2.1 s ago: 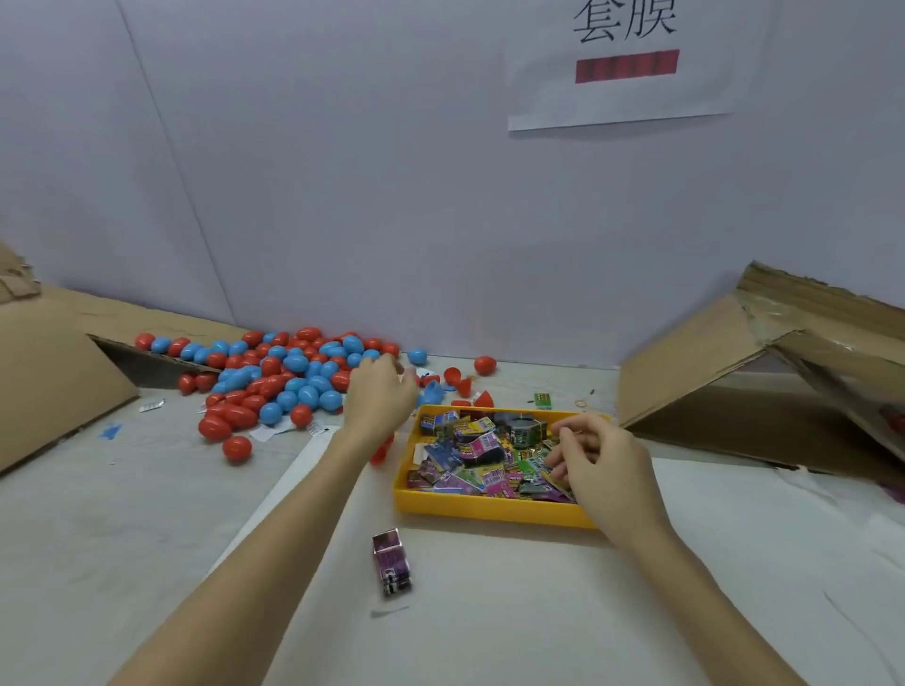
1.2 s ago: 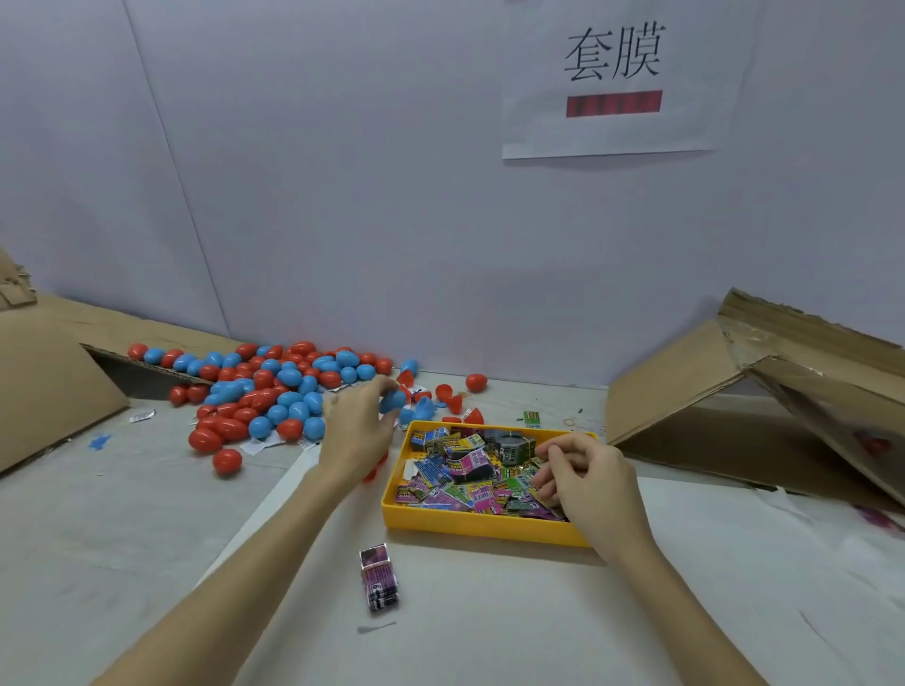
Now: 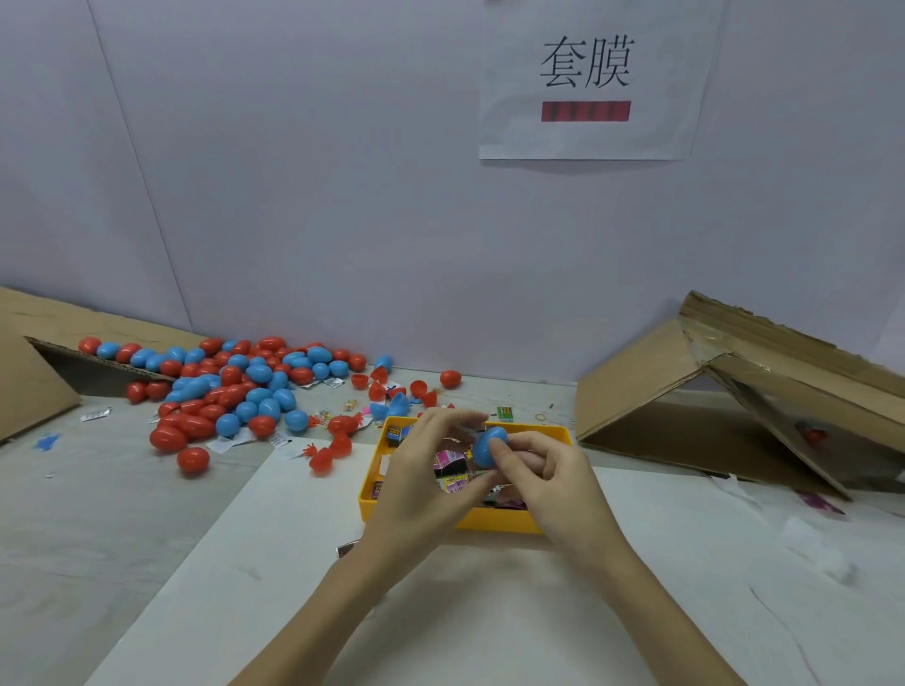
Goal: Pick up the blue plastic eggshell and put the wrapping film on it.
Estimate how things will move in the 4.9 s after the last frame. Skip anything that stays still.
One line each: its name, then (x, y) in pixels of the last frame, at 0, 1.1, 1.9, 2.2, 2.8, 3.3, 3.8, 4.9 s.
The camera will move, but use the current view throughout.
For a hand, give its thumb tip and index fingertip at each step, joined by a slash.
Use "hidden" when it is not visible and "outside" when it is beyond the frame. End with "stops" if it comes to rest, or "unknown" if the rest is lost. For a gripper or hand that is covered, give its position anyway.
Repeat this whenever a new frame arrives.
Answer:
blue plastic egg: (489, 447) (482, 447) (455, 443) (454, 439) (445, 458) (465, 449) (470, 446) (474, 447)
yellow-green wrapping film: hidden hidden hidden (530, 464) (489, 453) (500, 460) (505, 447) (495, 448)
left hand: (501, 468)/(489, 416) (487, 452)/(487, 433) (467, 446)/(471, 416) (468, 445)/(473, 416) (481, 454)/(473, 442) (486, 464)/(493, 452) (473, 456)/(481, 411) (481, 460)/(481, 420)
right hand: (495, 444)/(488, 439) (504, 434)/(496, 447) (525, 470)/(524, 460) (529, 459)/(526, 465) (502, 451)/(496, 456) (507, 470)/(490, 456) (513, 445)/(512, 445) (500, 442)/(498, 438)

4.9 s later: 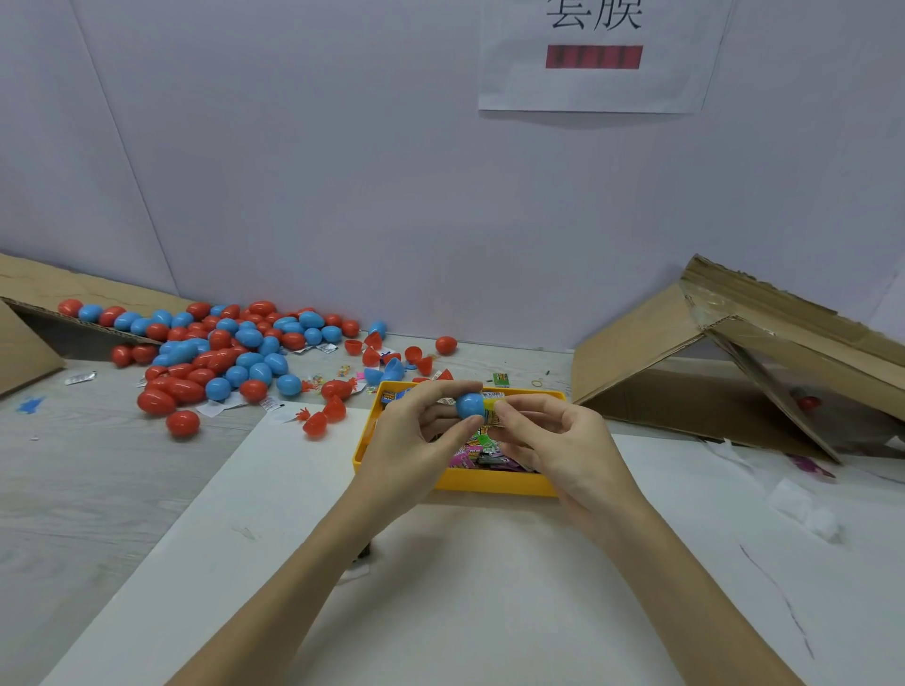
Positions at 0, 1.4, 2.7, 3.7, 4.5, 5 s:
blue plastic egg: (471, 407) (482, 401) (483, 405) (487, 418) (489, 416) (477, 418)
left hand: (478, 422)/(477, 382) (481, 420)/(485, 356) (472, 414)/(488, 368) (489, 419)/(504, 384) (483, 433)/(483, 402) (478, 440)/(481, 405)
right hand: (497, 404)/(495, 400) (501, 400)/(489, 394) (489, 399)/(469, 405) (497, 396)/(471, 406) (467, 415)/(475, 394) (460, 421)/(483, 407)

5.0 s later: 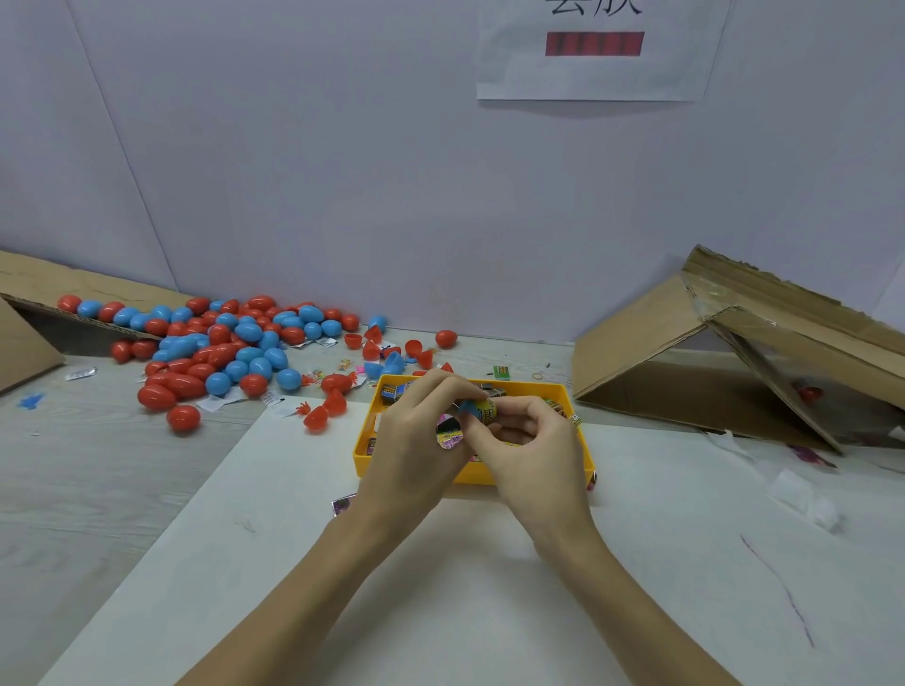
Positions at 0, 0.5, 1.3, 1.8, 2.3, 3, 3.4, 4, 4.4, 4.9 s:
blue plastic egg: (477, 410) (482, 407) (481, 408) (604, 306) hidden hidden hidden hidden hidden hidden
yellow-green wrapping film: (485, 410) (489, 404) (485, 407) (597, 306) hidden hidden hidden hidden hidden hidden
blue plastic egg: (288, 379) (288, 379) (288, 379) (288, 379) (288, 379) (379, 372) (443, 367) (484, 405) (486, 392) (468, 388)
left hand: (478, 433)/(480, 397) (479, 426)/(475, 396) (477, 426)/(479, 396) (477, 408)/(471, 376) (449, 405)/(448, 397) (303, 367)/(294, 363) (463, 376)/(444, 355) (489, 420)/(495, 379) (473, 400)/(482, 357) (460, 382)/(475, 368)
right hand: (460, 414)/(483, 400) (460, 409)/(492, 399) (460, 413)/(490, 403) (610, 314)/(589, 304) (529, 372)/(509, 373) (512, 399)/(493, 406) (514, 396)/(493, 401) (496, 389)/(476, 398) (500, 395)/(477, 394) (496, 407)/(482, 399)

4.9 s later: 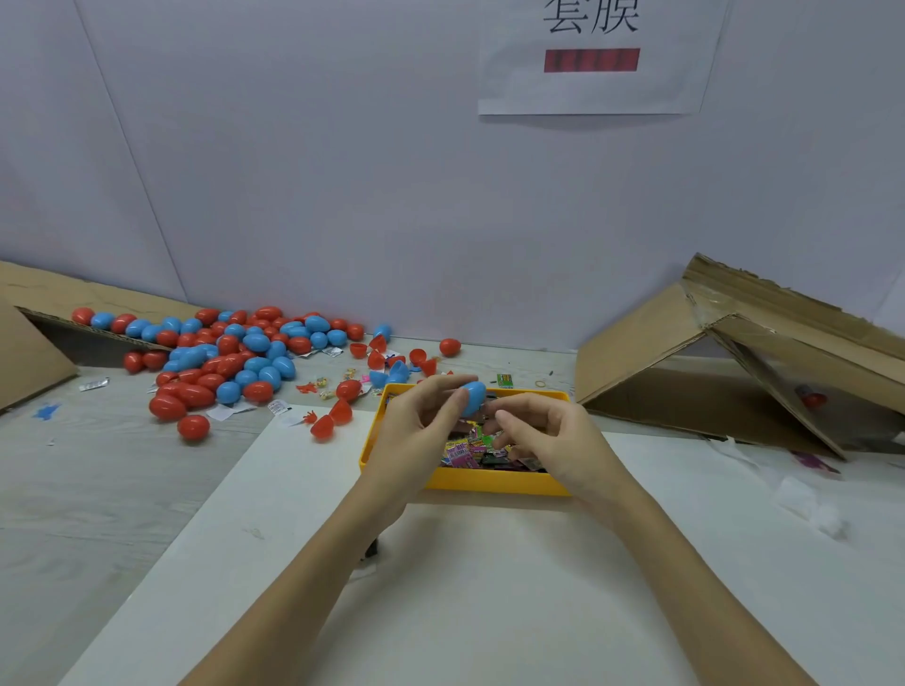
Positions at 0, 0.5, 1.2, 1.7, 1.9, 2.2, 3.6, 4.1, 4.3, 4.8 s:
blue plastic egg: (471, 397) (455, 396) (466, 405) (449, 412) (450, 419) (445, 417) (440, 414) (441, 417) (437, 410) (457, 419)
pink-purple wrapping film: hidden (511, 432) (506, 423) (496, 413) (491, 419) (487, 421) (499, 415) (494, 413) (491, 402) (502, 394)
left hand: (463, 391)/(478, 377) (441, 382)/(459, 379) (460, 394)/(468, 384) (478, 411)/(484, 395) (491, 422)/(486, 411) (472, 411)/(478, 401) (474, 399)/(475, 400) (477, 404)/(475, 407) (470, 391)/(470, 398) (490, 412)/(491, 408)
right hand: (499, 415)/(485, 407) (498, 428)/(507, 414) (502, 418)/(507, 415) (510, 403)/(505, 410) (500, 408)/(492, 414) (514, 394)/(484, 405) (489, 422)/(487, 407) (490, 413)/(490, 397) (511, 380)/(488, 407) (504, 393)/(499, 390)

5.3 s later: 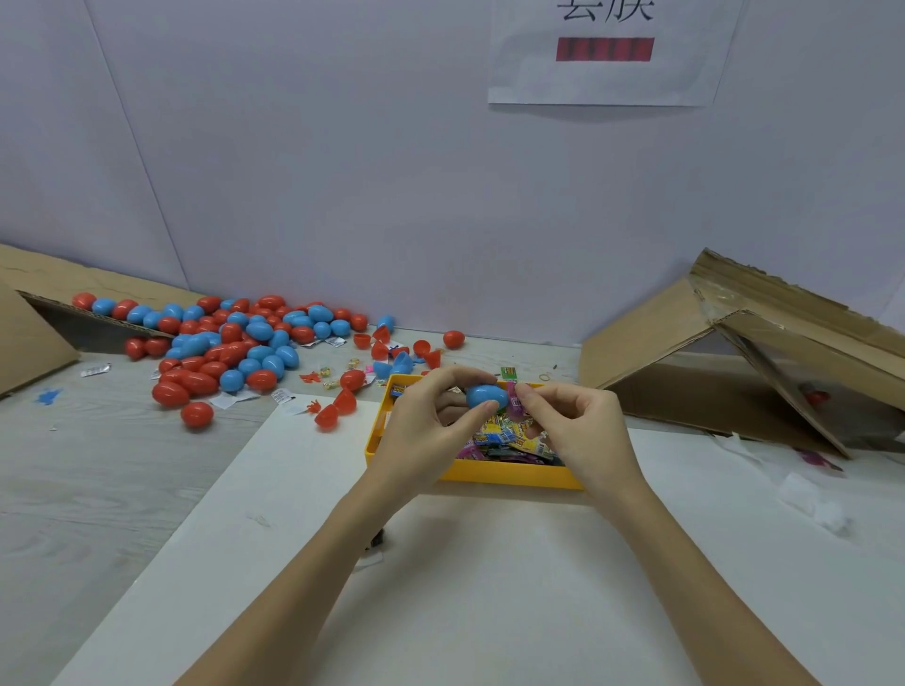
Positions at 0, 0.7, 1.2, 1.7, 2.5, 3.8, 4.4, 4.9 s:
blue plastic egg: (486, 397) (489, 394) (486, 392) (485, 391) (454, 399) (477, 397) (488, 407) (483, 404)
pink-purple wrapping film: (516, 399) (509, 394) (503, 388) (501, 380) (501, 398) (526, 395) (514, 406) (504, 405)
left hand: (494, 403)/(490, 378) (498, 409)/(493, 375) (495, 399)/(488, 381) (493, 391)/(487, 379) (490, 388)/(489, 392) (473, 398)/(497, 374) (494, 409)/(488, 391) (493, 407)/(487, 389)
right hand: (524, 384)/(514, 400) (508, 393)/(505, 380) (515, 390)/(509, 376) (515, 386)/(508, 370) (511, 405)/(496, 400) (534, 387)/(528, 390) (520, 396)/(515, 402) (514, 398)/(506, 402)

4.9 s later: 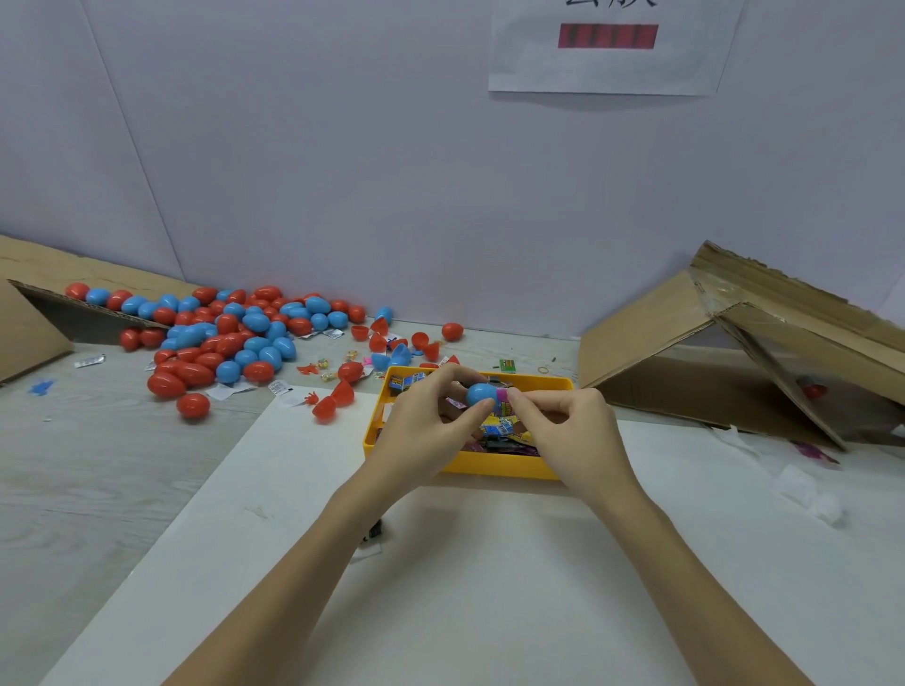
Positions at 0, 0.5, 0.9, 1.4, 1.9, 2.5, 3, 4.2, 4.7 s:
blue plastic egg: (482, 396) (485, 390) (485, 387) (483, 385) (487, 388) (489, 391) (487, 390) (497, 375) (495, 380)
pink-purple wrapping film: (503, 397) (503, 382) (503, 379) (503, 380) (507, 383) (510, 389) (508, 392) (504, 389) (499, 394)
left hand: (492, 399)/(486, 381) (490, 391)/(489, 375) (491, 386)/(489, 373) (491, 387)/(496, 367) (496, 388)/(498, 370) (494, 395)/(498, 364) (493, 393)/(497, 360) (486, 377)/(496, 352) (478, 381)/(487, 356)
right hand: (514, 390)/(505, 394) (515, 385)/(513, 369) (513, 384)/(511, 366) (513, 385)/(509, 368) (517, 384)/(514, 368) (510, 384)/(507, 376) (507, 385)/(503, 379) (505, 372)/(480, 385) (503, 375)/(472, 380)

